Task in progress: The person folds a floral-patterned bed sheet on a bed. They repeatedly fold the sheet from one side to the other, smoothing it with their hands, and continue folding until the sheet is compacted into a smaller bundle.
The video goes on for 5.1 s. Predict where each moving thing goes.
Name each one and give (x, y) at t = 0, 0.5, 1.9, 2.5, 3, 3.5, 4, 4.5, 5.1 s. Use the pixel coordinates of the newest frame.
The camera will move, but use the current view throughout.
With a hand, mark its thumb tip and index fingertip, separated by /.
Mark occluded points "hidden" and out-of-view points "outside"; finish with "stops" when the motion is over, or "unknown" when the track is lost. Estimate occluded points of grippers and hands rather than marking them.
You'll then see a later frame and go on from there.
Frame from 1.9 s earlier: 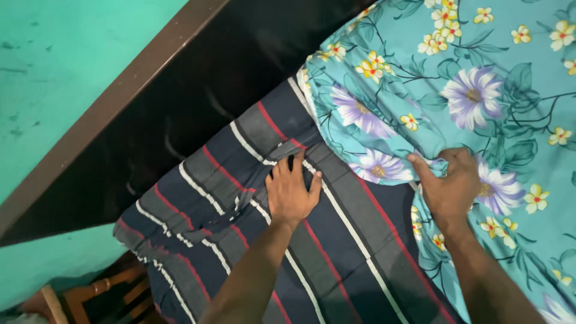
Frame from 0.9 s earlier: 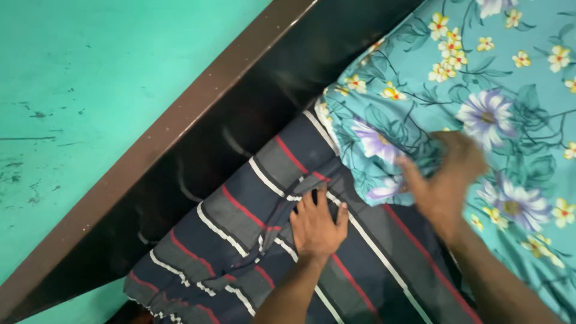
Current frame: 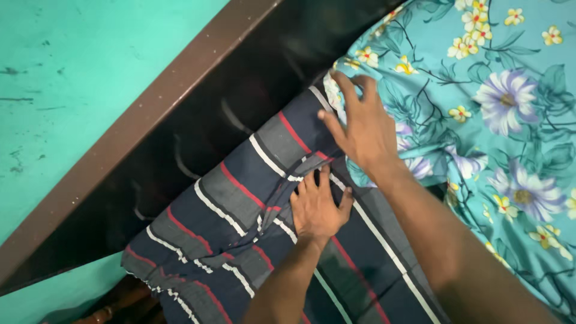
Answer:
turquoise floral bed sheet: (491, 117) (496, 118) outside stops
left hand: (349, 192)/(325, 163) (350, 194)/(326, 164) (370, 229)/(348, 204) outside outside unknown
right hand: (328, 117)/(343, 81) (383, 102)/(383, 100) outside outside unknown

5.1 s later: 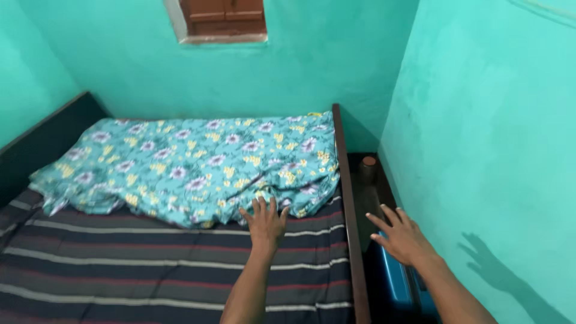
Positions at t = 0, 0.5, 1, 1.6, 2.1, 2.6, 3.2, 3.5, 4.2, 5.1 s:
turquoise floral bed sheet: (200, 162) (200, 162) (200, 162) (200, 162) (200, 162) (200, 162) (200, 162) (200, 162) (200, 162) (255, 157)
left hand: (287, 209)/(271, 197) (319, 257)/(300, 247) (321, 253)/(303, 241) (297, 232)/(283, 230) (287, 228)/(276, 227) (289, 222)/(276, 220) (304, 203)/(290, 195) (308, 205)/(293, 198) (311, 194)/(301, 189) (333, 188)/(329, 184)
right hand: (373, 236)/(371, 214) (388, 304)/(378, 280) (364, 252)/(351, 232) (352, 219)/(340, 205) (357, 204)/(347, 195) (336, 199)/(326, 191) (320, 184)/(315, 179) (319, 187)/(323, 187) (318, 171)/(324, 175) (316, 172)/(325, 177)

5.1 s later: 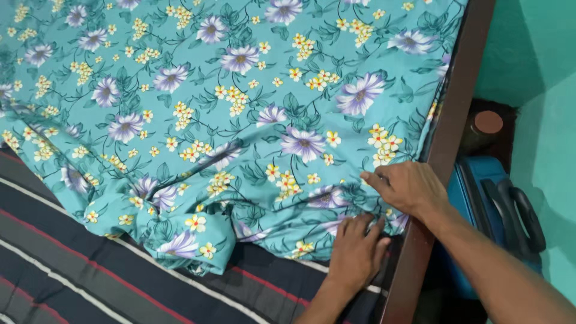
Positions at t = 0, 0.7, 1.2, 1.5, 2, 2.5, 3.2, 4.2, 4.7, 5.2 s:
turquoise floral bed sheet: (207, 103) (210, 99) (226, 106) (224, 102) (216, 110) (213, 108) (210, 109) (217, 115) (228, 116) (231, 121)
left hand: (386, 239)/(380, 222) (298, 175)/(295, 163) (335, 249)/(329, 228) (284, 214)/(269, 189) (285, 206)/(265, 195) (288, 195)/(266, 196) (289, 198)/(263, 199) (286, 197)/(260, 198) (292, 198)/(266, 203) (296, 202)/(265, 204)
right hand: (362, 176)/(384, 186) (364, 186)/(383, 188) (368, 188)/(385, 187) (369, 191)/(385, 175) (370, 193)/(378, 153) (368, 208)/(394, 184) (386, 200)/(377, 182) (384, 187)/(373, 148) (332, 167)/(322, 152) (326, 183)/(309, 156)

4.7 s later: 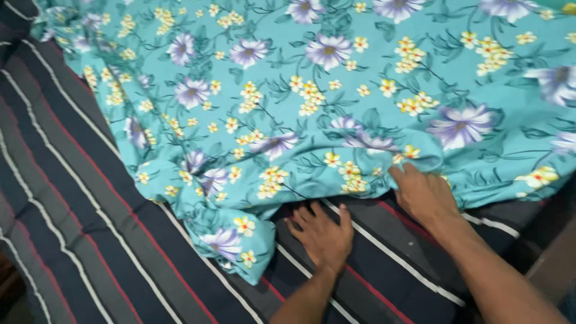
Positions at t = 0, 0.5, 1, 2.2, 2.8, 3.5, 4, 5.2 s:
turquoise floral bed sheet: (288, 90) (291, 96) (284, 89) (292, 73) (311, 73) (324, 82) stops
left hand: (343, 207)/(313, 202) (346, 213)/(311, 202) (343, 208)/(308, 199) (347, 205)/(313, 197) (356, 211)/(345, 203) (524, 178)/(519, 157) (521, 159)/(517, 141) (508, 169)/(511, 132)
right hand: (399, 188)/(392, 167) (387, 204)/(377, 168) (510, 171)/(520, 154) (523, 167)/(524, 161) (535, 160)/(534, 152) (550, 159)/(547, 145) (547, 164)/(545, 152) (539, 182)/(532, 178)

